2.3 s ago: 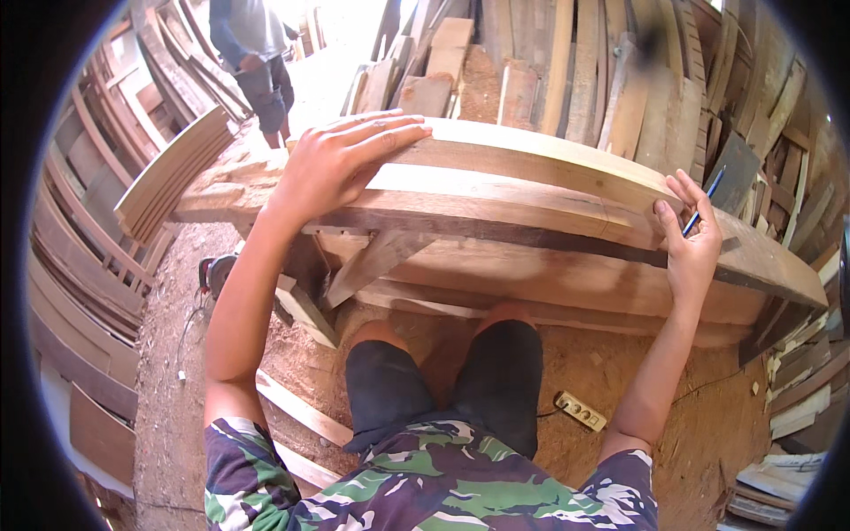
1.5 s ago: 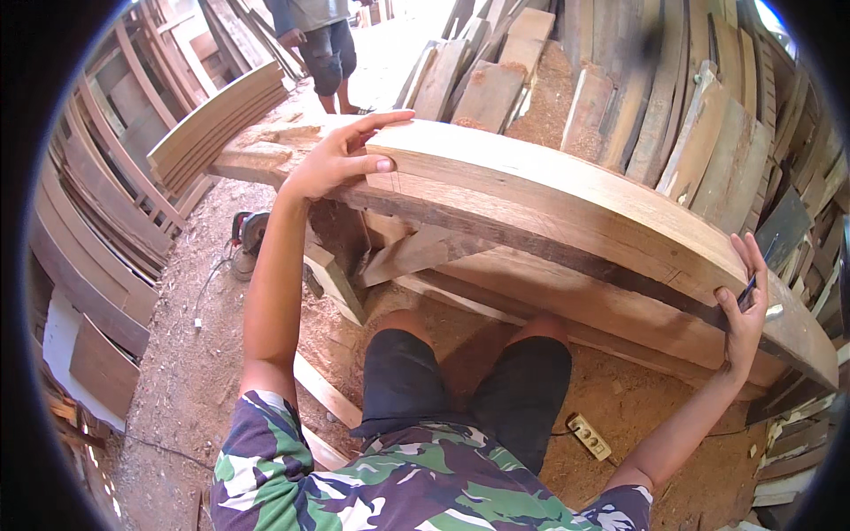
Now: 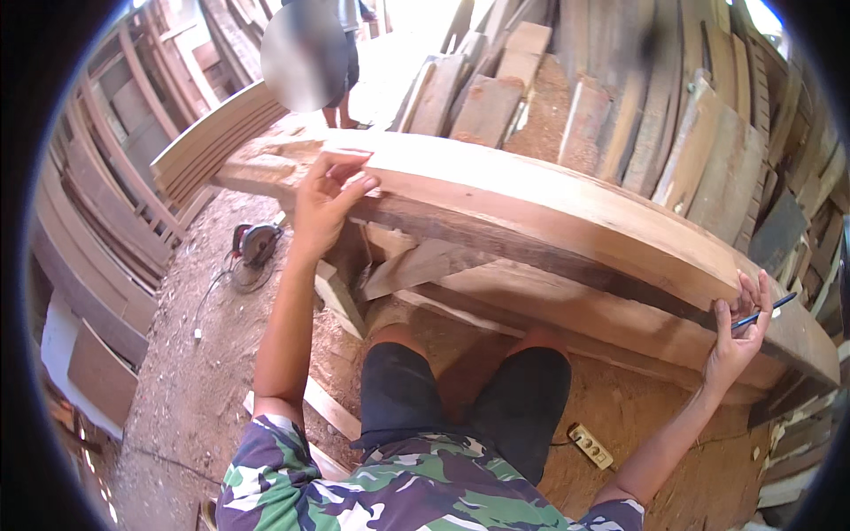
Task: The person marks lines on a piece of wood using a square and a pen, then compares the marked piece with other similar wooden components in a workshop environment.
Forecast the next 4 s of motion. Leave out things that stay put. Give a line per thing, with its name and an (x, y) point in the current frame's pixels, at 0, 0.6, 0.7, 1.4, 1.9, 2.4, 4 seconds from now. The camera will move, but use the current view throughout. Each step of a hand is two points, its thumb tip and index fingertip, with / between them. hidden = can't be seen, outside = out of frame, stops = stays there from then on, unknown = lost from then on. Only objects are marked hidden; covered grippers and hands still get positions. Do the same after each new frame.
curved reddish wooden slat: (558, 196) (565, 201) (568, 201) (559, 195) (532, 193) (523, 184) (557, 208)
blue pen: (762, 312) (742, 279) (744, 283) (745, 283) (746, 289) (748, 293) hidden
left hand: (369, 181)/(363, 156) (392, 181)/(405, 132) (391, 186)/(404, 135) (373, 188)/(388, 138) (382, 205)/(379, 181) (382, 202)/(378, 183) (374, 195)/(390, 130)
right hand: (725, 299)/(763, 273) (713, 298)/(731, 237) (714, 300)/(734, 239) (716, 303)/(733, 238) (721, 299)/(734, 237) (721, 302)/(734, 239) (717, 312)/(731, 248)

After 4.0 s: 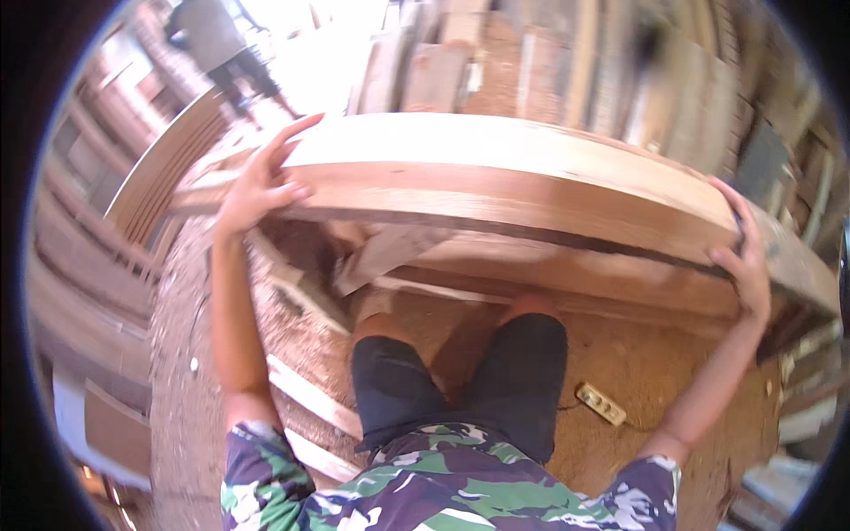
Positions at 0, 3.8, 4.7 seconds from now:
curved reddish wooden slat: (511, 162) (476, 161) (476, 161)
curved wooden slat with dark specks: (315, 400) (232, 229) (466, 64)
left hand: (312, 189)/(323, 117) (224, 309)/(205, 312) (420, 49)/(423, 31)

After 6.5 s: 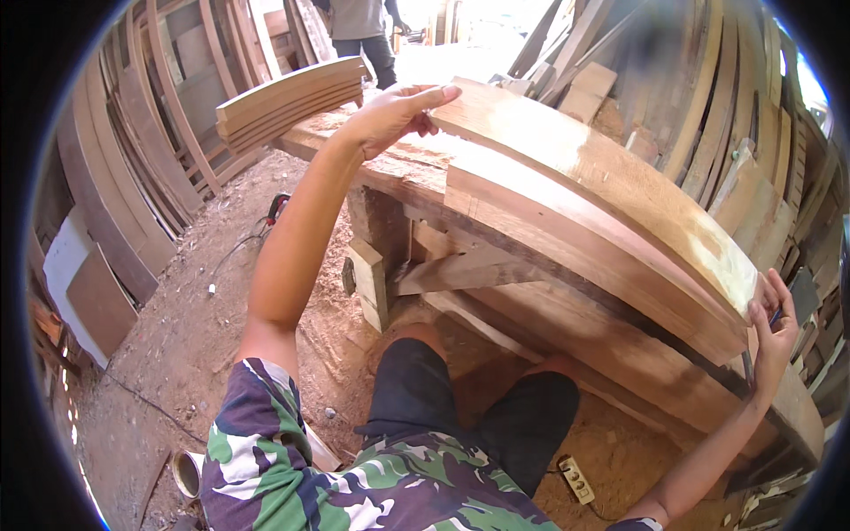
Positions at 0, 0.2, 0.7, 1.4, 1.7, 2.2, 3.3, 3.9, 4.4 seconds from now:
curved wooden slat with dark specks: (622, 179) (629, 170) (615, 215) (681, 177) (731, 217) (646, 195) (637, 200) (604, 213) (612, 207)
blue pen: (780, 305) (788, 327) (766, 378) (772, 376) (775, 375) (780, 373) (792, 373) (755, 359) (766, 356)
left hand: (456, 92)/(449, 102) (464, 106)/(468, 80) (435, 156)/(474, 117) (510, 151)/(496, 90) (586, 212)/(564, 131) (463, 146)/(468, 124) (412, 131)/(421, 106) (407, 146)/(409, 132) (440, 156)/(439, 114)
right hand: (759, 301)/(772, 271) (770, 307)/(786, 285) (762, 350)/(780, 336) (786, 325)/(797, 315) (782, 319)/(792, 310) (775, 338)/(794, 332) (772, 338)/(795, 330) (746, 333)/(766, 320) (755, 328)/(775, 307)

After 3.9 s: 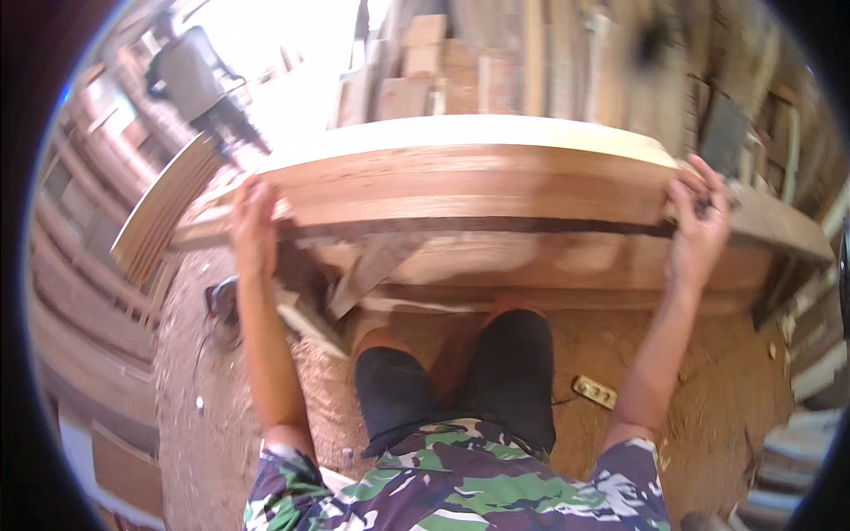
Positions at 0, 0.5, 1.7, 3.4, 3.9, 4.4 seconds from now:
curved wooden slat with dark specks: (471, 145) (312, 193) (424, 147) hidden hidden (294, 194)
curved pale wooden slat: (264, 463) (264, 463) (264, 463) (289, 444) (271, 428) (239, 389)
blue pen: (703, 203) (715, 195) (691, 182) hidden hidden hidden
left hand: (263, 188)/(262, 174) (285, 183)/(274, 145) (296, 188)/(293, 139) (268, 444)/(280, 436) (309, 438)/(287, 438) (299, 404)/(284, 396)
right hand: (678, 182)/(694, 160) (687, 173)/(699, 143) (661, 188)/(657, 135) unknown

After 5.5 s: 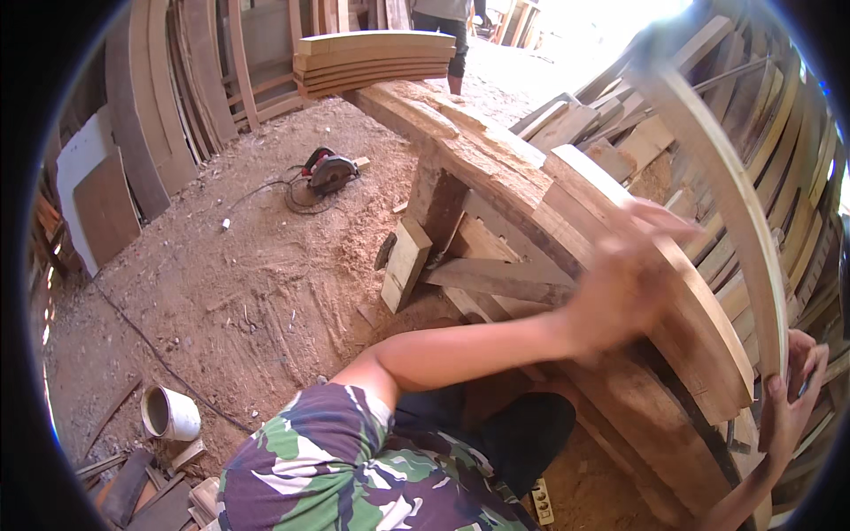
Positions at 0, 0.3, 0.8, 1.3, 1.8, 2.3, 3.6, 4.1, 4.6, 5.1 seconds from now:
curved pale wooden slat: (744, 212) (686, 207) (671, 221) (671, 224) (672, 226) (675, 223) (695, 270) (688, 255) (695, 231) (693, 243)
blue pen: (804, 388) (781, 323) (771, 304) (769, 301) (769, 302) hidden (753, 398) (770, 410) (770, 419) (776, 414)
left hand: (683, 283)/(687, 235) (527, 135)/(535, 133) (534, 154)/(540, 140) (537, 155)/(540, 140) (539, 155)/(541, 147) (558, 162)/(563, 113) (528, 138)/(538, 111) (527, 116)/(528, 110) (544, 119)/(541, 82) (565, 122)/(555, 95)
right hand: (776, 376)/(799, 363) (752, 328)/(775, 309) (735, 316)/(759, 297) (733, 317)/(754, 294) (735, 321)/(752, 287) (773, 391)/(776, 388) (743, 384)/(754, 386) (764, 381)/(768, 399) (766, 386)/(772, 406) (768, 381)/(777, 399)

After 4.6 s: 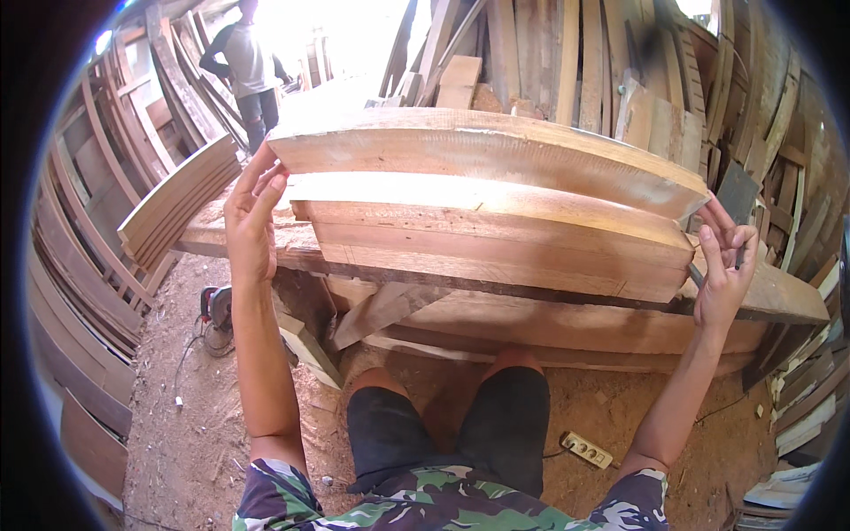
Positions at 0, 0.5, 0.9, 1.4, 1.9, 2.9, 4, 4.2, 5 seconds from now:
curved pale wooden slat: (494, 149) (501, 161) (488, 167) (472, 163) (447, 162) (453, 159) (525, 185) (526, 183) (480, 163)
blue pen: (738, 255) (742, 246) (730, 244) (716, 198) (581, 141) (607, 134) (693, 246) (694, 250) hidden
left hand: (281, 176)/(272, 141) (307, 159)/(298, 138) (316, 148)/(310, 144) (316, 195)/(320, 161) (313, 199)/(321, 164) (312, 189)/(316, 169) (301, 223)/(301, 190) (307, 227)/(307, 190) (300, 189)/(310, 154)
right hand: (709, 227)/(731, 241) (706, 221)/(732, 230) (706, 217)/(719, 232) (676, 193)/(703, 189) (543, 187)/(567, 141) (570, 190)/(593, 137) (659, 274)/(677, 220) (659, 277)/(680, 223) (709, 234)/(707, 227)

